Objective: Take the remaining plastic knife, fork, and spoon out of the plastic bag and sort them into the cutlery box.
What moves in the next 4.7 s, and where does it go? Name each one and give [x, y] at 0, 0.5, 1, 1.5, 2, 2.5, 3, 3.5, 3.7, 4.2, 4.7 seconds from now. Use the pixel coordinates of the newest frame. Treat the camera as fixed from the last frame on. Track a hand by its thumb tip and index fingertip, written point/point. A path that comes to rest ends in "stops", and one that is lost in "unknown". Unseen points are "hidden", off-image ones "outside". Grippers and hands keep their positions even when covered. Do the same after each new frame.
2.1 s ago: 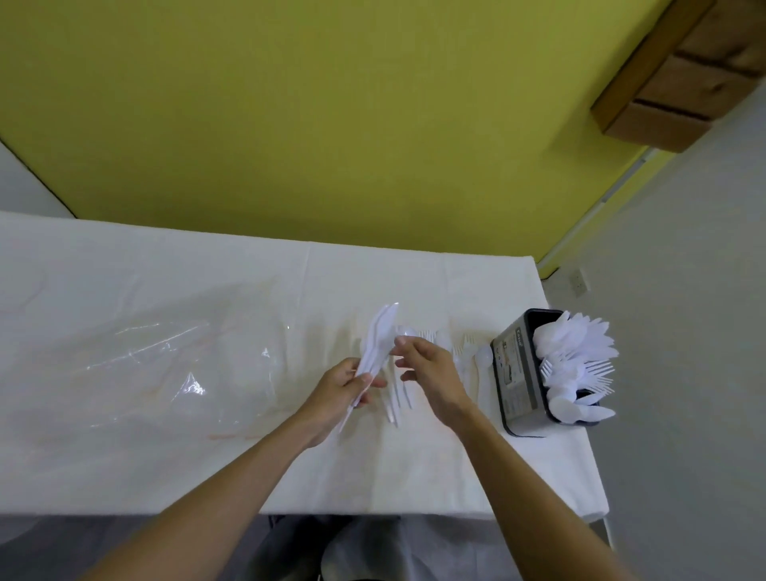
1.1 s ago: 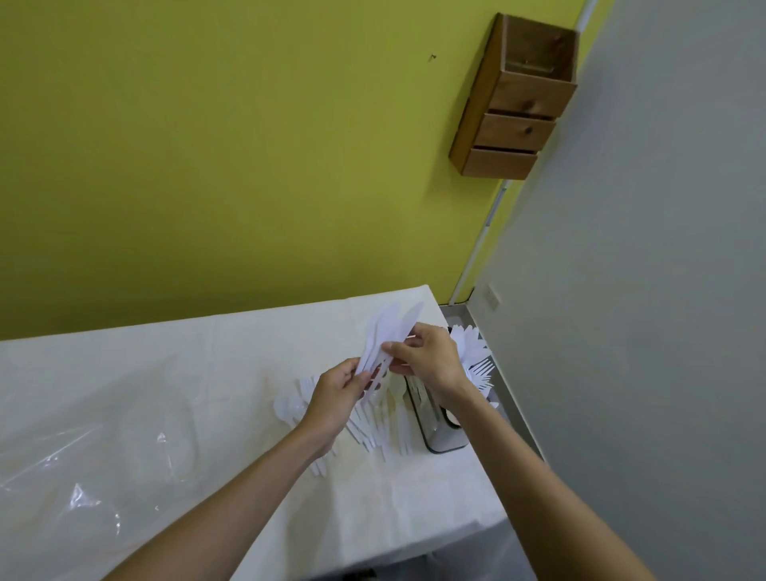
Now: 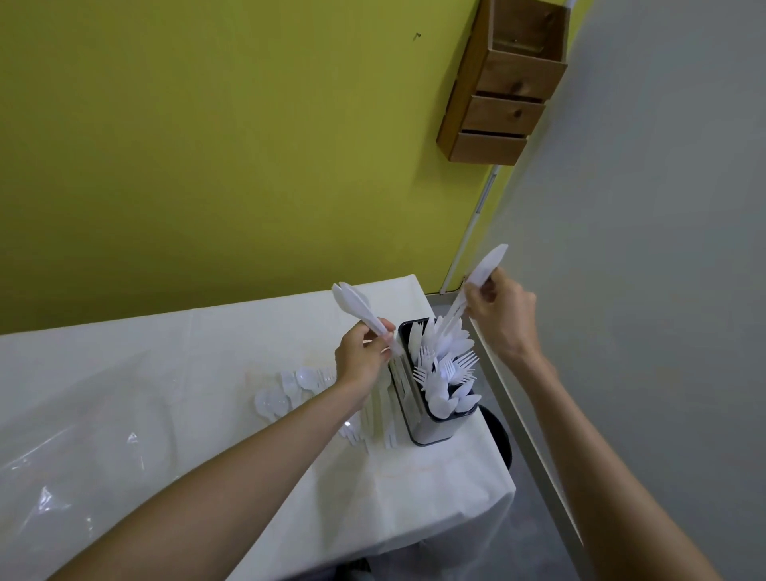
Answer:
bunch of white plastic knives: [365, 314] [401, 321] [412, 329] [413, 335] hidden hidden hidden hidden hidden hidden hidden
bunch of white plastic knives: [475, 280] [464, 303] [446, 314] [446, 320] hidden hidden hidden hidden hidden hidden hidden
left hand: [386, 334]/[393, 329] [413, 336]/[411, 338] [408, 347]/[407, 348] [408, 357]/[414, 350] [386, 354]/[393, 350] [349, 365]/[358, 358] [310, 458]/[312, 419] [292, 461]/[293, 423] [290, 459]/[289, 422] [290, 454]/[288, 420] [290, 422]/[298, 407]
right hand: [475, 283]/[475, 294] [450, 306]/[458, 313] [433, 321]/[438, 329] [433, 316]/[436, 316] [407, 317]/[402, 289] [391, 327]/[392, 298] [344, 427]/[352, 395] [367, 418]/[363, 404] [367, 410]/[371, 393] [340, 408]/[353, 398] [341, 397]/[342, 405]

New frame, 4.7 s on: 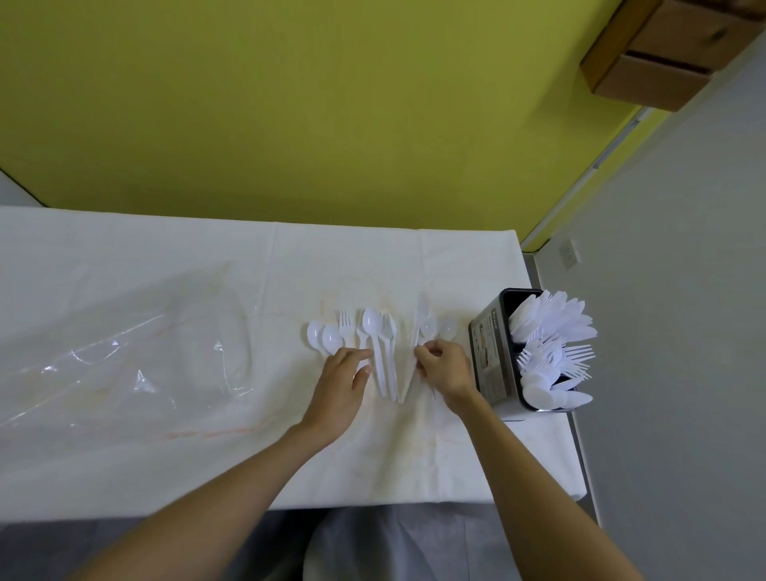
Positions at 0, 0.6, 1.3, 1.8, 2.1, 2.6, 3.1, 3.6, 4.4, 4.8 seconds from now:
white plastic fork: [347, 332] [352, 334] [330, 337] [302, 328] [302, 328] [305, 328] [364, 299] [297, 319] [405, 304] [469, 309]
bunch of white plastic forks: [418, 339] [392, 346] [401, 342] [372, 338] [374, 329] [375, 338] [441, 332] [369, 330] [545, 332] [608, 318]
left hand: [366, 365]/[374, 352] [342, 364]/[352, 365] [319, 356]/[336, 360] [304, 363]/[320, 363] [293, 361]/[314, 360] [294, 358]/[305, 346] [363, 334]/[368, 325] [291, 360]/[301, 344] [412, 340]/[420, 333] [497, 342]/[490, 337]
right hand: [417, 350]/[416, 359] [391, 357]/[402, 358] [403, 360]/[408, 369] [364, 362]/[372, 366] [344, 350]/[364, 356] [362, 363]/[371, 370] [422, 347]/[423, 352] [345, 356]/[361, 362] [500, 336]/[514, 331] [565, 320]/[591, 336]

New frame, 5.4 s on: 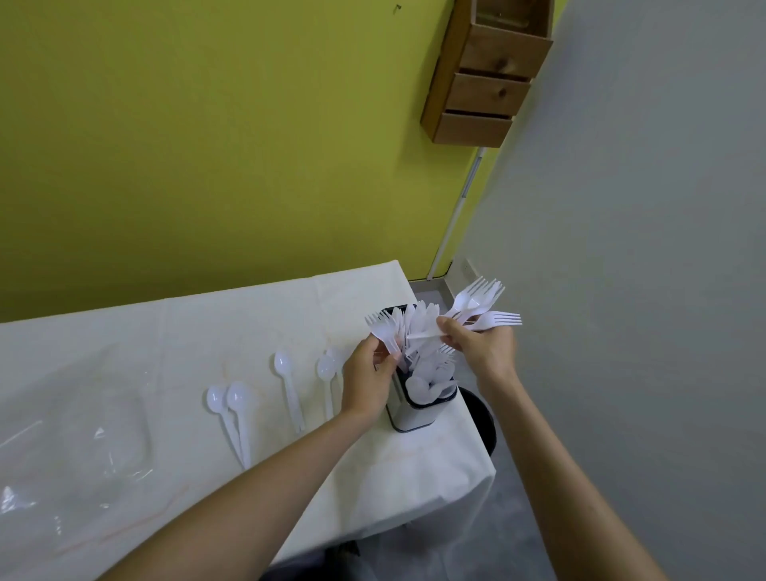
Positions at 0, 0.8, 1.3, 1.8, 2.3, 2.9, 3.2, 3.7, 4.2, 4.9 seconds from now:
bunch of white plastic forks: [464, 314] [450, 308] [435, 304] [443, 301] [459, 299] [430, 342] [428, 344] hidden hidden hidden
pair of white plastic forks: hidden hidden hidden [398, 310] [373, 301] [378, 306] [379, 308] [408, 314] [394, 312] [423, 305]
left hand: [397, 354]/[399, 347] [379, 350]/[387, 346] [397, 345]/[398, 332] [369, 346]/[369, 339] [362, 349]/[365, 346] [365, 353]/[369, 351] [366, 355]/[370, 352] [379, 352]/[386, 348] [368, 357]/[372, 352] [392, 346]/[397, 341]
right hand: [440, 324]/[450, 327] [432, 314]/[436, 314] [410, 314]/[416, 311] [423, 321]/[428, 321] [433, 319]/[434, 317] [413, 362]/[420, 363] [414, 358]/[441, 365] [412, 317]/[411, 318] [459, 299]/[453, 310] [446, 301]/[428, 288]

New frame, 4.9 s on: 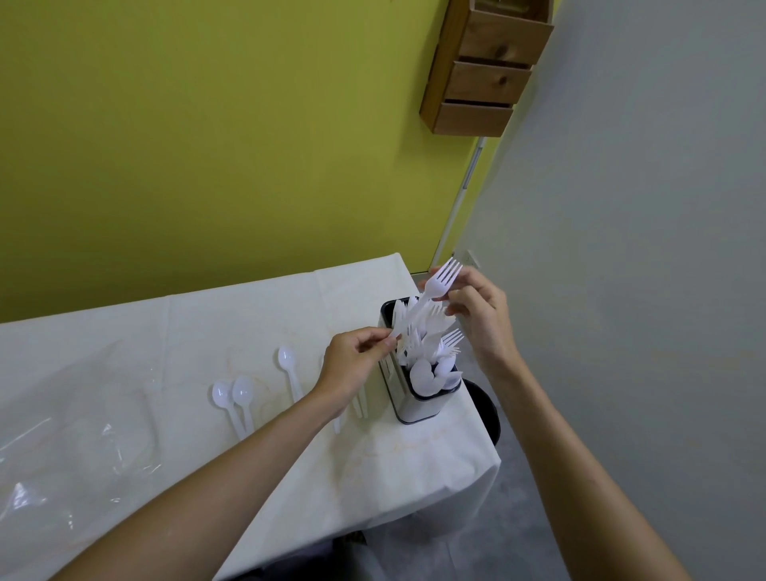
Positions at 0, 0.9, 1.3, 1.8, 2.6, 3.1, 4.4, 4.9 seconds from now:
pair of white plastic spoons: [237, 406] [237, 406] [237, 406] [237, 406] [237, 406] [232, 408] [381, 353] [423, 375]
white plastic spoon: [291, 371] [291, 371] [291, 371] [291, 371] [291, 371] [291, 371] [498, 371] [456, 373]
bunch of white plastic spoons: [349, 398] [349, 398] [349, 398] [349, 398] [349, 398] [335, 366] [505, 367] [460, 371]
left hand: [395, 339]/[400, 333] [406, 350]/[406, 348] [393, 351]/[398, 347] [388, 351]/[395, 349] [301, 369]/[304, 363] [266, 414]/[220, 428] [397, 365]/[393, 367] [419, 389]/[425, 375]
right hand: [449, 293]/[430, 280] [426, 331]/[428, 317] [419, 339]/[429, 313] [440, 305]/[443, 300] [345, 360]/[338, 336] [332, 381]/[350, 368] [466, 370]/[469, 367] [431, 385]/[443, 380]

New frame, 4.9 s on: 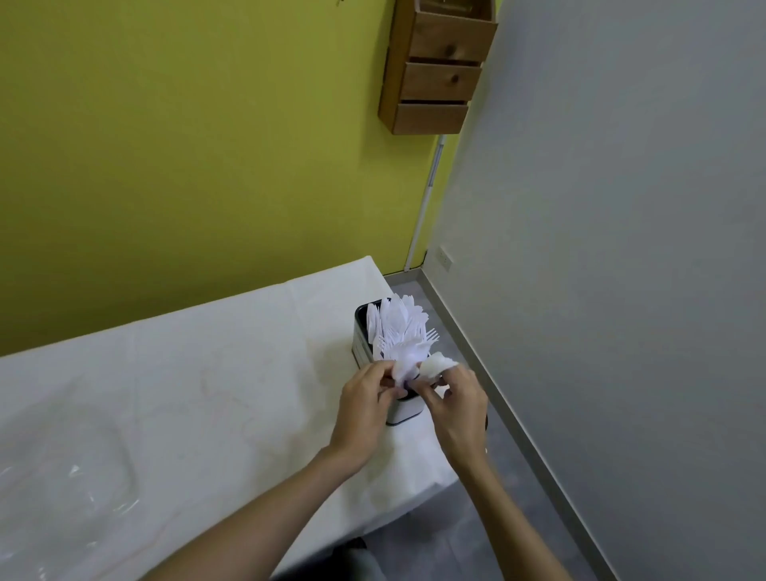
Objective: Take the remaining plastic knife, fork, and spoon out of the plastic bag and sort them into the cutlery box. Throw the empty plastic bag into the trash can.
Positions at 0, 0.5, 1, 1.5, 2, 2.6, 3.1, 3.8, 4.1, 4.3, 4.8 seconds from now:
metal cutlery box with black rim: [389, 362] [389, 362] [388, 364] [238, 318] [229, 321] stops
clear plastic bag: [62, 485] [62, 485] [62, 485] [62, 485] [62, 485] [68, 523] [221, 482] [136, 534] [214, 482] [316, 409] [527, 326]
left hand: [399, 390]/[403, 375] [366, 377]/[374, 370] [333, 294]/[353, 310] [125, 295]/[153, 307] [104, 325]/[119, 321] [168, 475]/[163, 469] [271, 504]/[229, 451] [168, 528]/[144, 527] [219, 473]/[233, 452] [306, 410]/[324, 390] [486, 339]/[490, 333]
right hand: [410, 385]/[421, 378] [413, 401]/[445, 365] [378, 405]/[404, 381] [271, 309]/[272, 286] [263, 337]/[277, 309] [196, 451]/[229, 423] [309, 395]/[295, 377] [180, 481]/[243, 425] [268, 431]/[332, 422] [356, 378]/[389, 377] [537, 330]/[549, 336]

